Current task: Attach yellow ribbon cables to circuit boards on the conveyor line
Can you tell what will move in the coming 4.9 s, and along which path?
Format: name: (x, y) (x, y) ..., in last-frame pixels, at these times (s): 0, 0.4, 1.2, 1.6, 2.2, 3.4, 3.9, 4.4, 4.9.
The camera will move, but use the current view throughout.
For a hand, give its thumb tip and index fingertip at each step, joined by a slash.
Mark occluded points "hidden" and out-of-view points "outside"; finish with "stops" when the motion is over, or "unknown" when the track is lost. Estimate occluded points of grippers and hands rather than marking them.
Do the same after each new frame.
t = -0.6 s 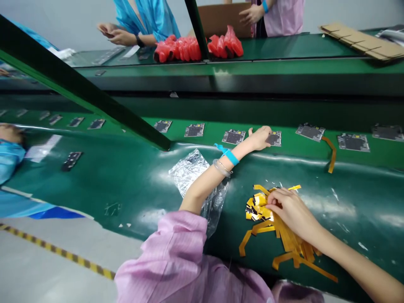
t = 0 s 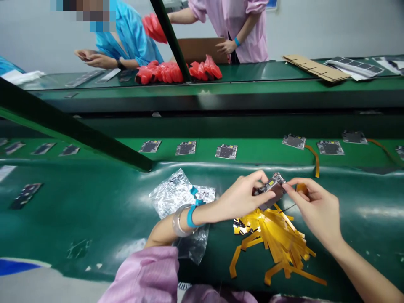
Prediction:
small circuit board: (270, 190) (275, 198) (259, 210) (254, 211) (248, 204) (309, 137) (312, 139) stops
small circuit board: (186, 148) (186, 148) (186, 148) (186, 148) (186, 148) (186, 148) (235, 145) (228, 163) (250, 193)
yellow ribbon cable: (302, 188) (310, 200) (280, 214) (274, 212) (268, 208) (334, 165) (331, 160) stops
left hand: (276, 191)/(263, 188) (278, 204)/(263, 203) (281, 219)/(267, 214) (279, 225)/(266, 218) (275, 221)/(265, 212) (237, 151)/(234, 139) (236, 148)/(233, 147) (252, 164)/(241, 158) (270, 194)/(260, 198)
right hand: (286, 186)/(287, 187) (291, 194)/(290, 196) (286, 221)/(286, 231) (280, 226)/(282, 238) (272, 221)/(275, 233) (324, 142)/(323, 141) (265, 201)/(263, 203) (247, 200)/(243, 201) (285, 201)/(292, 197)

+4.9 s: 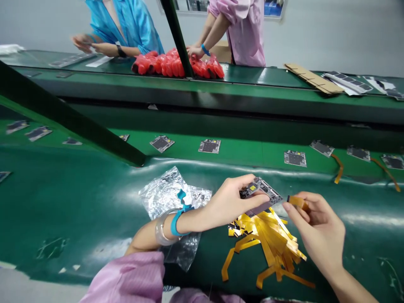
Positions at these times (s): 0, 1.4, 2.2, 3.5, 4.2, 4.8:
small circuit board: (261, 195) (257, 218) (251, 212) (321, 153) stops
small circuit board: (210, 146) (210, 146) (210, 146) (213, 143) (266, 203) (271, 214)
yellow ribbon cable: (299, 203) (280, 225) (272, 218) (336, 169) stops
yellow ribbon cable: hidden hidden hidden hidden (308, 209) (300, 229)
left hand: (270, 197)/(259, 200) (272, 228)/(263, 224) (272, 218)/(256, 214) (210, 148)/(208, 146) (269, 207)/(258, 206) (275, 214)/(270, 211)
right hand: (283, 205)/(290, 201) (273, 226)/(281, 241) (272, 220)/(271, 230) (245, 212)/(244, 214) (291, 208)/(293, 204) (280, 220)/(282, 211)

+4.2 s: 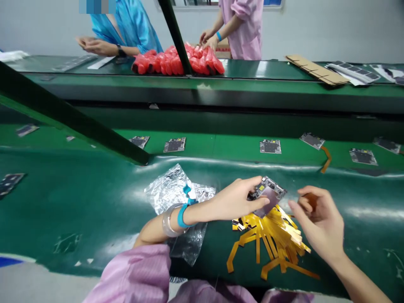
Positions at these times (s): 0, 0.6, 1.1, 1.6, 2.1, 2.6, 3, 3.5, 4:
small circuit board: (267, 195) (272, 206) (261, 210) (259, 213) (258, 208) (251, 197) (256, 141) stops
small circuit board: (175, 145) (175, 145) (175, 145) (175, 145) (175, 145) (175, 145) (175, 145) (216, 144) (217, 166)
yellow ribbon cable: (311, 199) (303, 220) (284, 212) (280, 215) (277, 211) (268, 196) (277, 154) stops
left hand: (271, 201)/(261, 200) (278, 208)/(273, 205) (279, 220)/(262, 216) (274, 226)/(262, 225) (277, 222)/(265, 221) (267, 188)/(260, 193) (220, 152)/(218, 135) (226, 146)/(223, 144) (249, 166)/(239, 160)
right hand: (293, 202)/(296, 198) (283, 214)/(285, 205) (283, 214)/(287, 224) (277, 225)/(281, 233) (274, 220)/(279, 229) (264, 203)/(264, 202) (276, 137)/(279, 138) (246, 206)/(249, 211) (251, 202)/(250, 205)

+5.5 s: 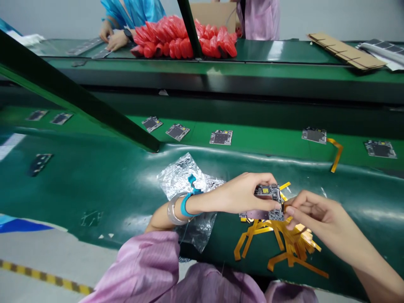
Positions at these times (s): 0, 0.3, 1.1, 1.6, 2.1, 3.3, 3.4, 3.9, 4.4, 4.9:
small circuit board: (265, 203) (264, 204) (262, 205) (262, 187) outside stops
small circuit board: (178, 131) (178, 131) (178, 131) (178, 131) (208, 136) (274, 194) (273, 193) (265, 189) (264, 198) (262, 198)
yellow ribbon cable: (291, 209) (289, 209) (288, 207) (287, 190) (308, 144) (341, 150) stops
yellow ribbon cable: hidden hidden hidden hidden hidden (308, 197) (309, 198) (297, 216) (288, 206) (286, 205)
left hand: (284, 207)/(275, 199) (281, 209)/(276, 201) (281, 211)/(269, 200) (278, 174)/(271, 174) (205, 137)/(215, 128) (279, 200)/(261, 195) (278, 200)/(261, 196) (285, 196)/(275, 185) (282, 209)/(270, 205) (281, 209)/(268, 205)
right hand: (284, 207)/(291, 217) (282, 211)/(289, 222) (278, 215)/(286, 222) (274, 191)/(275, 192) (302, 142)/(297, 142) (288, 192)/(290, 190) (288, 192)/(289, 191) (304, 201)/(300, 189) (281, 211)/(286, 222) (277, 209)/(282, 220)

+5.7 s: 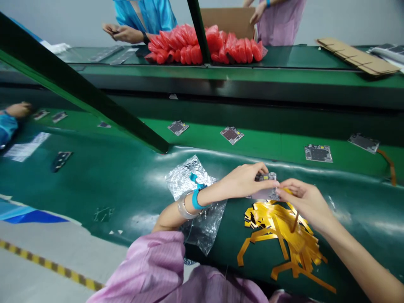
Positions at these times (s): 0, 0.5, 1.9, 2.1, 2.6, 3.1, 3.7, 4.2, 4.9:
small circuit board: (265, 187) (313, 143) stops
small circuit board: (178, 128) hidden (236, 134) (278, 187) (283, 205) (274, 215) (272, 215) (266, 206) (258, 134)
yellow ribbon cable: (295, 206) (302, 156) (341, 165) stops
yellow ribbon cable: hidden hidden (317, 199) (332, 212) (336, 234) (308, 226) (303, 225) (298, 213) (289, 155)
left hand: (279, 182)/(267, 176) (201, 126)/(195, 121) (240, 140)/(231, 135) (280, 186)/(268, 180) (293, 203)/(276, 198) (294, 221)/(278, 214) (290, 222)/(273, 216) (287, 207)/(265, 202) (201, 124)/(200, 119)
right hand: (275, 191)/(277, 191) (303, 148)/(304, 148) (288, 189)/(290, 183) (292, 193)/(293, 191) (300, 210)/(301, 206) (300, 222)/(308, 235) (291, 226)/(301, 236) (291, 210)/(286, 211) (275, 140)/(280, 137)

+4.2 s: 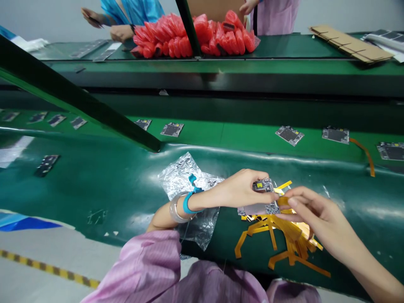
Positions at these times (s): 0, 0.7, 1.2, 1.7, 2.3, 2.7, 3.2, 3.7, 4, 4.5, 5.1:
small circuit board: (260, 198) (251, 126) stops
small circuit board: (172, 130) (172, 130) (186, 127) (263, 164) (272, 196) (269, 195) (261, 208) (258, 210) (255, 207) (245, 178) (242, 166)
yellow ribbon cable: (286, 202) (278, 144) stops
yellow ribbon cable: hidden hidden (273, 193) (271, 195) (306, 204) (308, 206) (287, 213) (284, 213) (282, 206) (272, 180) (276, 163)
left hand: (280, 198)/(258, 194) (192, 119)/(191, 114) (192, 132)/(188, 124) (269, 165)/(259, 155) (279, 206)/(275, 195) (282, 198)/(271, 190) (279, 215)/(267, 207) (276, 217)/(266, 210) (278, 213)/(262, 207) (263, 164)/(253, 172) (255, 163)/(250, 157)
right hand: (284, 200)/(280, 202) (268, 132)/(274, 129) (272, 192)/(271, 194) (272, 191)/(271, 193) (289, 197)/(288, 197) (294, 206)/(295, 197) (282, 212)/(287, 223) (276, 214)/(281, 225) (279, 206)/(275, 216) (257, 183)/(259, 182) (259, 162)/(262, 158)

